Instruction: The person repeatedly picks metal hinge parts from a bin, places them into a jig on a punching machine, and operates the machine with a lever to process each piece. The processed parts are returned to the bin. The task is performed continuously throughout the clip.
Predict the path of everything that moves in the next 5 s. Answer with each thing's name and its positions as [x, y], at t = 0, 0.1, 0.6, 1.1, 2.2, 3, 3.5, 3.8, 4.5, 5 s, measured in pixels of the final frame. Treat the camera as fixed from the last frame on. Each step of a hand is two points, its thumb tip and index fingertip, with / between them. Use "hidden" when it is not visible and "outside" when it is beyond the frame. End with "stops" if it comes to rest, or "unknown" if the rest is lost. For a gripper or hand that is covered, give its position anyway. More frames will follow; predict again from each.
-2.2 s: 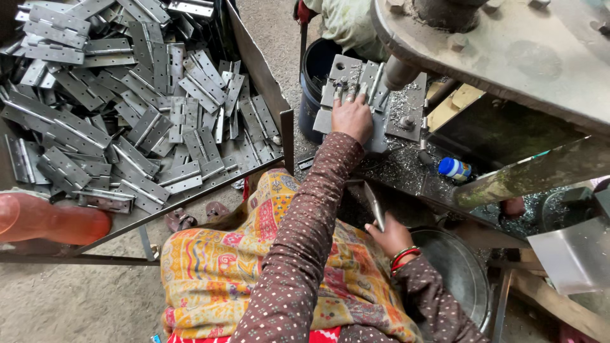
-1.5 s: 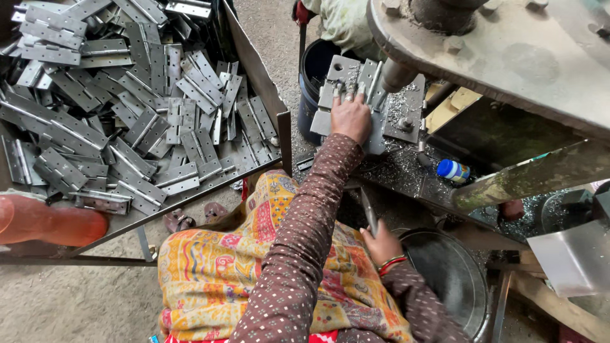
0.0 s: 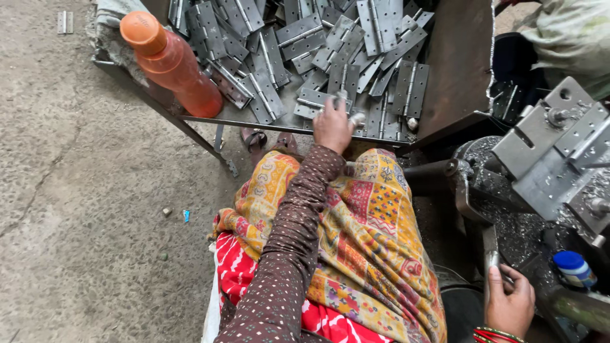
steel hinge: [315, 105] [326, 105] [335, 108] [383, 108] [583, 208] outside [609, 210] [597, 189] outside outside
metal machine lever: [491, 253] [491, 253] [493, 257] [485, 258] [487, 270] [472, 262] [444, 257] [448, 261] [432, 256] [442, 255]
left hand: [358, 121]/[341, 98] [334, 106]/[327, 89] [324, 112]/[304, 83] [342, 88]/[335, 83] [502, 172]/[493, 162] [540, 217]/[532, 197] [530, 208]/[532, 191] [533, 187]/[536, 171] [536, 193]/[540, 175] [543, 179]/[540, 170]
right hand: [494, 268]/[501, 271] [494, 269]/[501, 271] [494, 271]/[502, 274] [488, 276]/[495, 276] [482, 283]/[492, 281] [462, 278]/[480, 277] [430, 270]/[452, 270] [438, 271]/[456, 270] [421, 261]/[434, 263] [430, 266]/[448, 268]

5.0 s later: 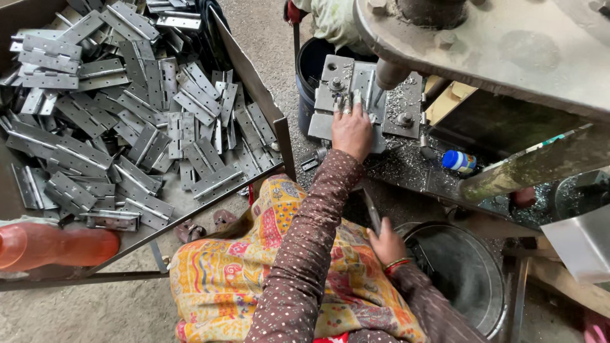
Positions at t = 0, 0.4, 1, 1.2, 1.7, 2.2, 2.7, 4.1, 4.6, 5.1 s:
steel hinge: [368, 93] [369, 87] [369, 86] [369, 131] [362, 138] [344, 129] [367, 128] [366, 119] [366, 125] [364, 109]
metal machine lever: [372, 212] [379, 201] [378, 203] [383, 202] [385, 204] [383, 204] [379, 201] [377, 203] [377, 211] [369, 212]
left hand: [362, 118]/[359, 113] [358, 117]/[360, 112] [361, 116]/[358, 115] [362, 164]/[361, 143] [351, 127]/[340, 122] [366, 133]/[368, 112] [366, 146]/[359, 136] [359, 137]/[355, 131] [365, 142]/[356, 133] [359, 133]/[354, 126]
right hand: [368, 227]/[384, 218] [376, 227]/[395, 219] [378, 221]/[395, 212] [393, 205]/[407, 193] [395, 212]/[408, 202] [392, 213]/[403, 203] [388, 215]/[398, 206] [373, 224]/[388, 216] [371, 227]/[389, 215] [364, 227]/[379, 217]

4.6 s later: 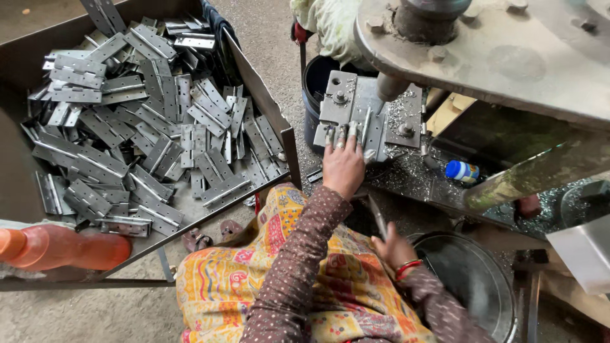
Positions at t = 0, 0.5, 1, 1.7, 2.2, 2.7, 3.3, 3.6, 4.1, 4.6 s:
steel hinge: [365, 131] [363, 116] [367, 102] [364, 91] [367, 86] stops
steel hinge: [226, 191] [226, 191] [226, 191] [226, 191] [226, 191] [226, 184] [225, 183] [240, 158] [345, 134] [365, 127]
metal machine lever: [378, 217] [371, 218] [372, 218] [374, 219] [379, 201] [384, 194] [381, 202] stops
left hand: [363, 148]/[355, 139] [358, 140]/[353, 133] [357, 134]/[356, 129] [359, 129]/[359, 128] [229, 182]/[207, 168] [213, 190]/[215, 182] [224, 192]/[225, 189] [237, 170]/[235, 165] [344, 151]/[328, 130] [365, 146]/[357, 138]
right hand: [373, 232]/[391, 220] [366, 233]/[381, 223] [366, 232]/[379, 224] [367, 230]/[381, 224] [381, 213]/[393, 204] [384, 208]/[398, 201] [381, 213]/[394, 205] [381, 219]/[394, 210] [378, 223]/[393, 211] [376, 226]/[395, 215]

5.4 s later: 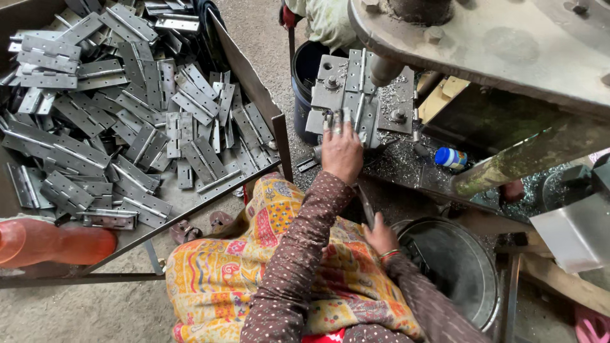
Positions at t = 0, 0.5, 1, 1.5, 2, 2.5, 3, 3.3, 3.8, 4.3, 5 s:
steel hinge: [359, 117] [360, 101] [362, 92] [363, 96] [364, 79] [366, 138] [335, 122] [349, 116] [360, 118] [362, 117] [360, 104]
metal machine lever: [366, 208] [374, 199] [377, 196] [374, 206] [368, 207] [379, 190] [380, 194] [379, 192] [376, 195] [369, 209] [368, 208]
left hand: [354, 140]/[350, 131] [355, 128]/[350, 119] [355, 126]/[353, 118] [353, 121]/[353, 114] [355, 106]/[352, 107] [365, 161]/[363, 152] [372, 106]/[365, 102] [342, 120]/[328, 102] [366, 129]/[355, 123] [361, 138]/[352, 129] [356, 132]/[350, 123]
right hand: [363, 222]/[377, 214] [372, 219]/[387, 212] [374, 220]/[391, 213] [370, 224]/[387, 218] [364, 220]/[377, 211] [387, 198]/[402, 186] [388, 201]/[401, 192] [387, 203]/[399, 192] [383, 205]/[394, 195] [359, 223]/[373, 216] [364, 222]/[379, 212]

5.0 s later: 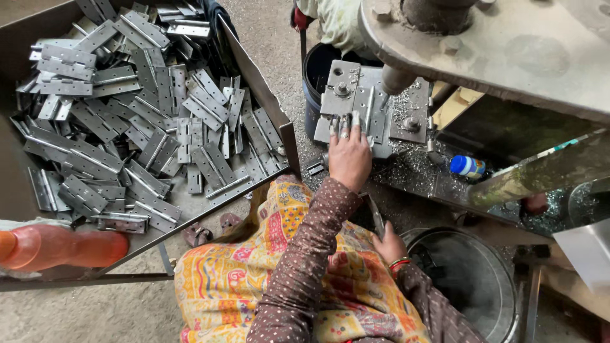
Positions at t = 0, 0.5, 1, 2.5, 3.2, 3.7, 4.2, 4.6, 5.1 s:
steel hinge: [370, 112] [374, 100] [374, 88] [376, 82] stops
steel hinge: [213, 167] [213, 167] [213, 167] [208, 143] [366, 141] [375, 131] [373, 130] [370, 134] [373, 115]
metal machine lever: [376, 217] [377, 218] [376, 219] [388, 199] [391, 209] [385, 216] [386, 210] [376, 222] [379, 220]
left hand: [364, 143]/[359, 133] [364, 134]/[361, 126] [364, 121]/[361, 116] [208, 156]/[199, 147] [374, 169]/[359, 157] [373, 155]/[364, 144] [366, 153]/[361, 145] [366, 160]/[359, 151] [367, 142]/[361, 134]
right hand: [372, 232]/[388, 222] [368, 232]/[382, 227] [371, 232]/[386, 227] [389, 211]/[402, 203] [388, 224]/[402, 212] [380, 234]/[395, 227] [382, 233]/[396, 231] [373, 235]/[386, 229] [373, 232]/[386, 229]

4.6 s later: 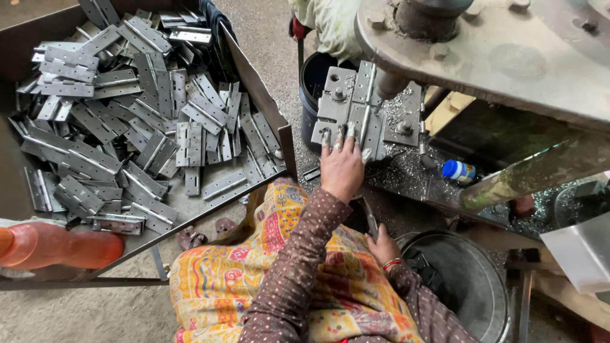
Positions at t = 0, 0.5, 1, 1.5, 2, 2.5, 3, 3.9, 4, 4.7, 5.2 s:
steel hinge: [364, 130] [367, 112] [372, 99] [373, 90] [373, 89] [371, 91] [373, 86] [386, 160] [385, 167] [352, 126] [369, 126]
metal machine lever: [371, 220] [374, 217] [377, 214] [383, 208] [382, 210] [377, 218] [384, 202] [390, 215] [392, 217] [387, 206] [380, 202]
left hand: [360, 156]/[354, 147] [361, 139]/[356, 131] [368, 125]/[364, 117] [365, 120]/[364, 116] [365, 117]/[361, 117] [362, 114]/[360, 113] [361, 114]/[358, 114] [369, 169]/[370, 161] [364, 159]/[362, 149] [365, 139]/[343, 129] [373, 138]/[363, 132]
right hand: [368, 233]/[380, 226] [368, 229]/[380, 227] [375, 229]/[388, 225] [378, 230]/[393, 231] [376, 230]/[388, 229] [372, 232]/[382, 233] [392, 206]/[404, 198] [405, 209]/[412, 202] [403, 209]/[412, 203] [398, 211]/[408, 203] [389, 213]/[404, 203]

